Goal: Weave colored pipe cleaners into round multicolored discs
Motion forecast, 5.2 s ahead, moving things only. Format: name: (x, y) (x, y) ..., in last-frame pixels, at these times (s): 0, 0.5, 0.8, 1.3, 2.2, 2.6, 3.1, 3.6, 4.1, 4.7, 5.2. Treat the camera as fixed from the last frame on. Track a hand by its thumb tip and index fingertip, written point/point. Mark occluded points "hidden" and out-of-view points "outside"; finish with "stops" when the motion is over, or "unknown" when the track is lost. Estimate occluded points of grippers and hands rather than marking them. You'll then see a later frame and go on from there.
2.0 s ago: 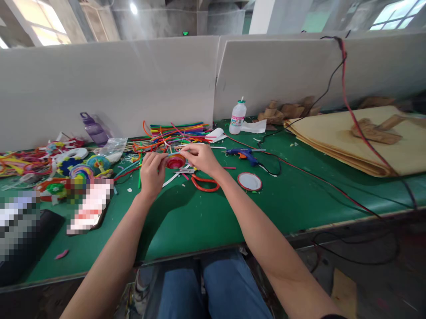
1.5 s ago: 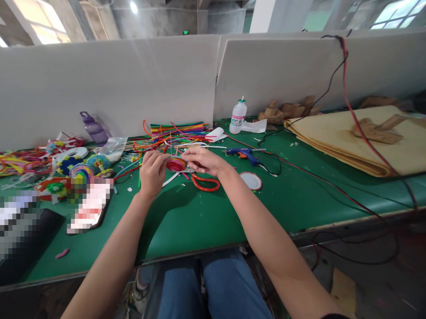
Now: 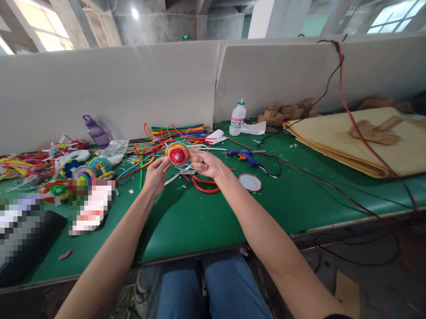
round multicolored woven pipe cleaner disc: (178, 154) (176, 155) (177, 155) (178, 159) (167, 150) (170, 150) (170, 151) (171, 151) (170, 149) (170, 149) (165, 154)
left hand: (170, 158)/(170, 159) (168, 157)/(170, 158) (169, 157)/(169, 158) (172, 160)/(170, 163) (170, 159)/(166, 164) (173, 160)/(170, 163) (176, 162)/(175, 161) (176, 162)/(174, 163) (173, 160)/(170, 164) (176, 163)/(176, 166) (179, 164)/(177, 164)
right hand: (187, 153)/(192, 153) (185, 156)/(187, 156) (182, 154)/(192, 156) (186, 158)/(193, 158) (185, 151)/(187, 152) (175, 161)/(180, 163) (175, 160)/(180, 162) (177, 160)/(182, 161) (174, 162)/(179, 164) (175, 161)/(179, 164) (175, 157)/(177, 160)

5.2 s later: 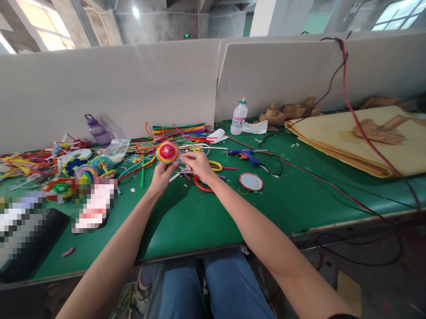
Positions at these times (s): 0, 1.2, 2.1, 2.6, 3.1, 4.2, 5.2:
round multicolored woven pipe cleaner disc: (167, 152) (176, 157) (177, 154) stops
left hand: (181, 162)/(178, 163) (187, 170)/(185, 168) (185, 167)/(183, 165) (187, 168)/(185, 166) (188, 171)/(187, 170) (182, 165)/(181, 164) (181, 165)/(178, 166)
right hand: (177, 156)/(178, 159) (187, 151)/(186, 153) (190, 151)/(193, 158) (193, 153)/(192, 157) (194, 150)/(193, 156) (190, 152)/(195, 156) (184, 159)/(187, 159)

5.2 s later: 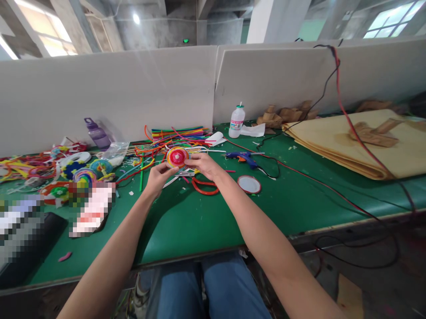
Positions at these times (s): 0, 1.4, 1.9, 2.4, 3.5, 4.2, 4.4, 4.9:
round multicolored woven pipe cleaner disc: (177, 158) (182, 147) (178, 151) (178, 154) (181, 152) (180, 152) stops
right hand: (182, 162)/(185, 162) (186, 153)/(189, 154) (181, 157)/(185, 158) (180, 159)/(185, 162) (183, 157)/(188, 157) (183, 157)/(187, 157) (182, 158)/(186, 159) (180, 159)/(184, 158)

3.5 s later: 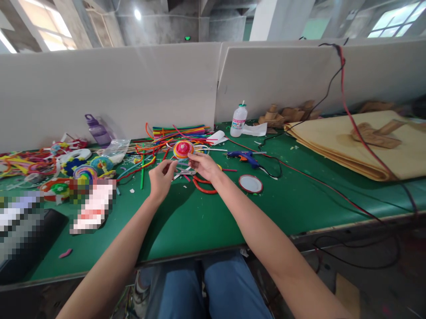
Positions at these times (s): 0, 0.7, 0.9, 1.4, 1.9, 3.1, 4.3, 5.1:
round multicolored woven pipe cleaner disc: (183, 150) (182, 150) (181, 150) (180, 151) (179, 153) (175, 151) (178, 150) (174, 151)
left hand: (177, 161)/(178, 166) (179, 162)/(180, 166) (180, 164)/(178, 165) (179, 162)/(178, 164) (184, 167)/(180, 165) (172, 160)/(169, 163) (174, 159)/(174, 159) (172, 159)/(171, 162)
right hand: (186, 155)/(190, 155) (185, 155)/(189, 155) (184, 156)/(188, 157) (182, 157)/(186, 157) (185, 153)/(187, 156) (181, 154)/(181, 156) (183, 161)/(184, 157) (186, 157)/(186, 152)

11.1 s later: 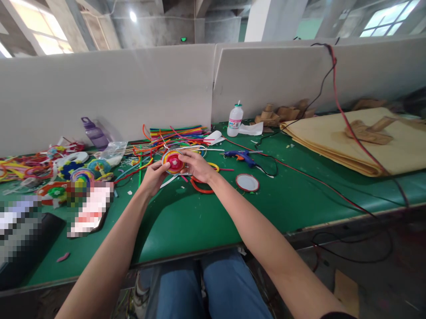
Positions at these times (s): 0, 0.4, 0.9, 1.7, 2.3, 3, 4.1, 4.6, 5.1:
round multicolored woven pipe cleaner disc: (173, 161) (176, 163) (174, 160) (175, 158) (175, 158) (175, 158) (177, 159) (177, 158) (166, 151)
left hand: (171, 163)/(172, 162) (168, 164)/(167, 167) (171, 165)/(168, 168) (172, 166)/(171, 169) (173, 167)/(172, 169) (172, 166)/(172, 167) (171, 166)/(171, 167) (171, 165)/(170, 165) (164, 159)/(162, 160)
right hand: (177, 157)/(177, 155) (180, 155)/(180, 154) (179, 158)/(179, 153) (176, 164)/(176, 150) (178, 167)/(176, 151) (179, 165)/(177, 150) (180, 161)/(179, 152) (182, 161)/(180, 151) (182, 155)/(183, 147)

